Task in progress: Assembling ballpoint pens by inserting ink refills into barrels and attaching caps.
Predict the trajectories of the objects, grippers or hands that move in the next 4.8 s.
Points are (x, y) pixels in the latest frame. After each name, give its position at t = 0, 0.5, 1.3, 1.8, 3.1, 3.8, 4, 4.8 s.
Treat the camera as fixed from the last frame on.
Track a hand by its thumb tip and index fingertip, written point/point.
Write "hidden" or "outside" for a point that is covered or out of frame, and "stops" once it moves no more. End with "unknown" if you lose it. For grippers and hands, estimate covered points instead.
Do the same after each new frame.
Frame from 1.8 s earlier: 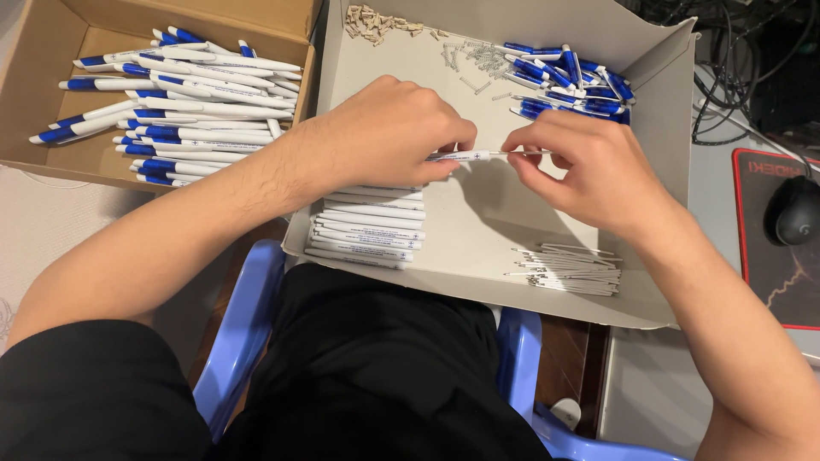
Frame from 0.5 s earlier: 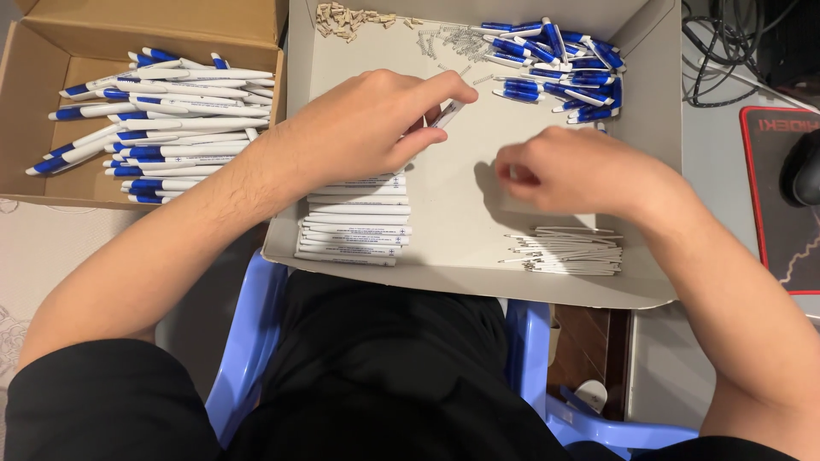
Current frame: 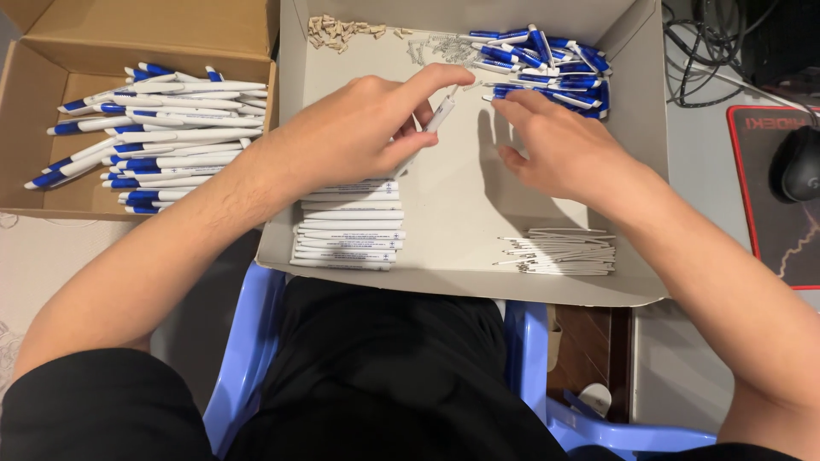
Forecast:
white pen barrel: (430, 127) (434, 133) (448, 133) (454, 128) (452, 133) (459, 116) stops
blue pen cap with white clip: (515, 99) (513, 148) (470, 168) (475, 161) (475, 165) (477, 147) (477, 142) (481, 141)
left hand: (430, 143)/(465, 86) (429, 148)/(465, 95) (448, 153)/(452, 133) (399, 52)/(412, 31) (332, 37)/(336, 51) (439, 55)/(433, 47) (449, 103)/(438, 97) (451, 137)/(454, 151)
right hand: (506, 149)/(500, 104) (516, 152)/(500, 126) (468, 182)/(453, 166) (471, 172)/(457, 165) (475, 175)/(458, 171) (473, 163)/(474, 148) (471, 160)/(470, 148) (474, 151)/(472, 155)

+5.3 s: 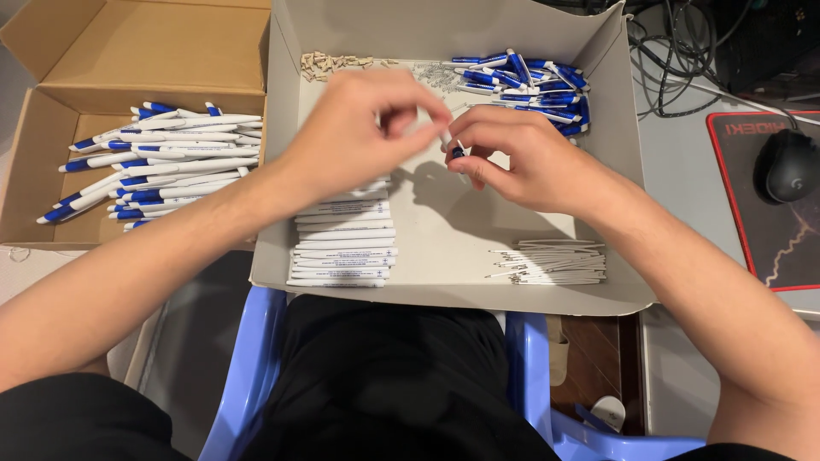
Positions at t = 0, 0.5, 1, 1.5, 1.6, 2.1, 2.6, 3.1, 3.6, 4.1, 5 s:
white pen barrel: (446, 138) (434, 133) (427, 120) (415, 132) (414, 133) (416, 141) (411, 141) (416, 152) stops
blue pen cap with white clip: (457, 155) (458, 161) (484, 119) (473, 125) (474, 127) (470, 137) (462, 141) (464, 145) (459, 152) (465, 143) (464, 143)
left hand: (438, 122)/(445, 124) (447, 137)/(450, 134) (431, 127)/(448, 87) (431, 131)/(439, 139) (431, 133)/(437, 138) (427, 140)/(432, 146) (430, 146)/(433, 147) (437, 160)/(437, 154) (441, 158)/(441, 154) (431, 152)/(434, 145) (433, 151)/(440, 148)
right hand: (451, 164)/(469, 177) (454, 170)/(454, 174) (470, 124)/(465, 129) (473, 133)/(457, 119) (473, 134)/(458, 121) (465, 143)/(448, 131) (461, 151)/(446, 129) (459, 151)/(458, 146) (459, 142)/(466, 168) (464, 151)/(456, 138) (466, 150)/(456, 144)

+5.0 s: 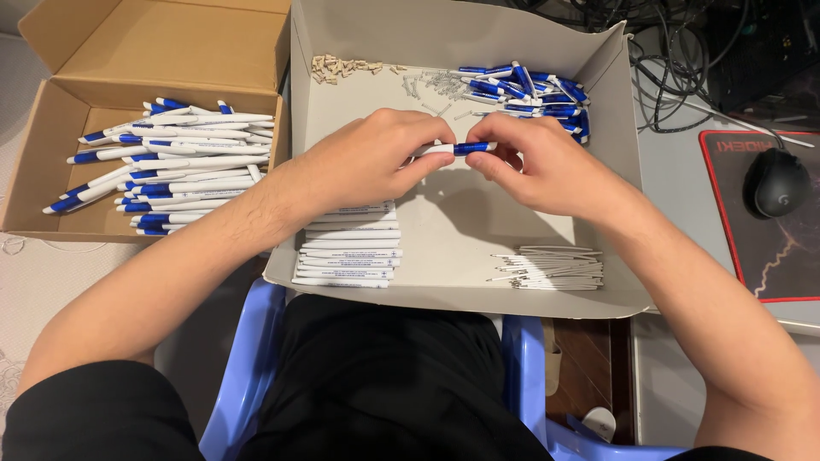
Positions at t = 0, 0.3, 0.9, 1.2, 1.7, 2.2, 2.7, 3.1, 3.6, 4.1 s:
left hand: (443, 154)/(449, 153) (445, 165)/(458, 142) (443, 165)/(451, 152) (447, 163)/(459, 148) (445, 165)/(453, 148) (447, 162)/(455, 153) (445, 171)/(451, 159) (443, 164)/(438, 173) (443, 173)/(447, 158) (446, 171)/(428, 175)
right hand: (474, 155)/(465, 149) (475, 142)/(481, 179) (472, 155)/(472, 158) (476, 140)/(480, 182) (475, 154)/(475, 165) (476, 161)/(471, 154) (476, 149)/(477, 172) (473, 165)/(470, 160) (475, 149)/(478, 178) (469, 157)/(467, 165)

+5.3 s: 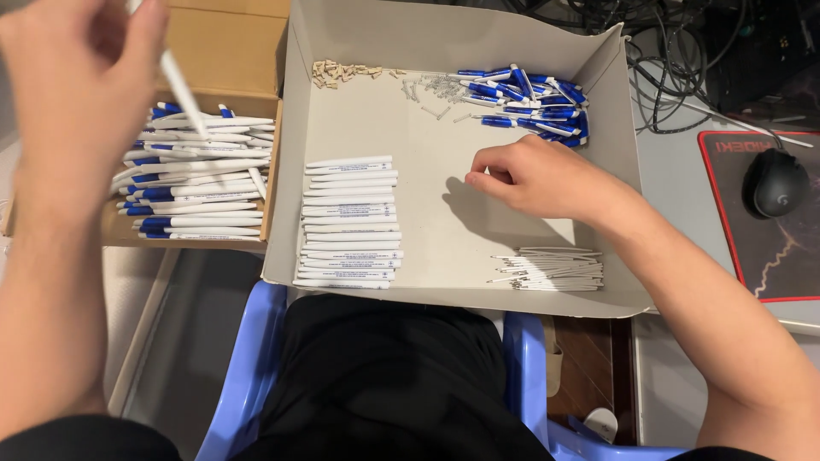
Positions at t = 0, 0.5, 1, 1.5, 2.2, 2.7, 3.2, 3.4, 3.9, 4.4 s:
white pen barrel: (182, 92) (194, 123) (213, 122) (233, 121) stops
thin white ink refill: hidden hidden hidden hidden (539, 237) (512, 207) (516, 202) (515, 189) (484, 176) (482, 186)
left hand: (152, 5)/(125, 54) (172, 121)/(161, 130) (248, 75)/(252, 77) (361, 164)/(373, 150) (362, 136)/(363, 144) (422, 103)/(421, 106) (415, 88)/(413, 89) (423, 99)/(430, 94) (437, 173)/(431, 176) (433, 175)/(431, 187)
right hand: (474, 178)/(485, 195) (479, 183)/(487, 198) (493, 187)/(504, 198) (550, 247)/(549, 244) (543, 234)/(546, 240) (521, 214)/(525, 214) (519, 206)/(522, 206) (512, 189)/(511, 187) (495, 178)/(485, 185) (489, 192)/(479, 198)

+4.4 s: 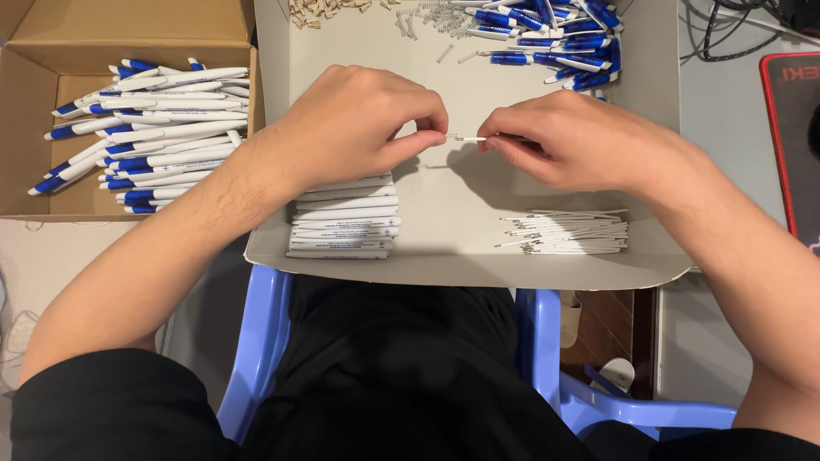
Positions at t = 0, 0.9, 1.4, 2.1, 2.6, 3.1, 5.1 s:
thin white ink refill: (489, 140) (489, 141) (489, 135) (479, 130) (491, 113) (505, 105) (521, 113)
small metal spring: (455, 137) (466, 144) (460, 133) (465, 130) (456, 109) (472, 103) (487, 114)
white pen barrel: hidden hidden hidden hidden hidden (363, 123) (346, 112)
left hand: (429, 129)/(427, 144) (451, 147)/(445, 147) (438, 131)/(433, 145) (460, 133)/(424, 146) (434, 127)/(441, 103) (377, 162)/(377, 119) unknown
right hand: (497, 147)/(486, 153) (486, 148)/(474, 153) (491, 143)/(483, 146) (484, 136)/(482, 147) (490, 117)/(469, 112) (505, 106)/(494, 111) (511, 112)/(510, 125)

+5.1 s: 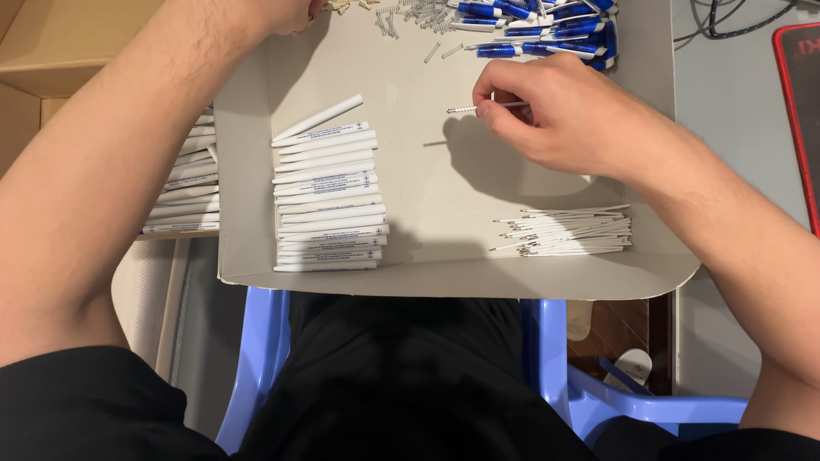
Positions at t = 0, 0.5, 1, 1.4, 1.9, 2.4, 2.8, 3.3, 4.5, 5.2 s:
thin white ink refill: (500, 106) (499, 107) (500, 108) (497, 109) (486, 103) (473, 107) (470, 86) (453, 98) hidden hidden
white pen barrel: (319, 118) (319, 118) (319, 118) (323, 112) (391, 110) (403, 122) (398, 109) (404, 121) (393, 125) (424, 122)
blue pen cap with white clip: (497, 50) (497, 50) (497, 50) (497, 50) (497, 50) (497, 50) (497, 50) hidden (514, 107) (451, 148)
right hand: (488, 107)/(489, 120) (486, 107)/(486, 119) (486, 112)/(476, 122) (480, 115)/(478, 120) (476, 110)/(471, 107) (458, 120)/(441, 104) (532, 23)/(502, 25) (487, 60)/(465, 53) (516, 114)/(509, 109) (446, 171)/(452, 158)

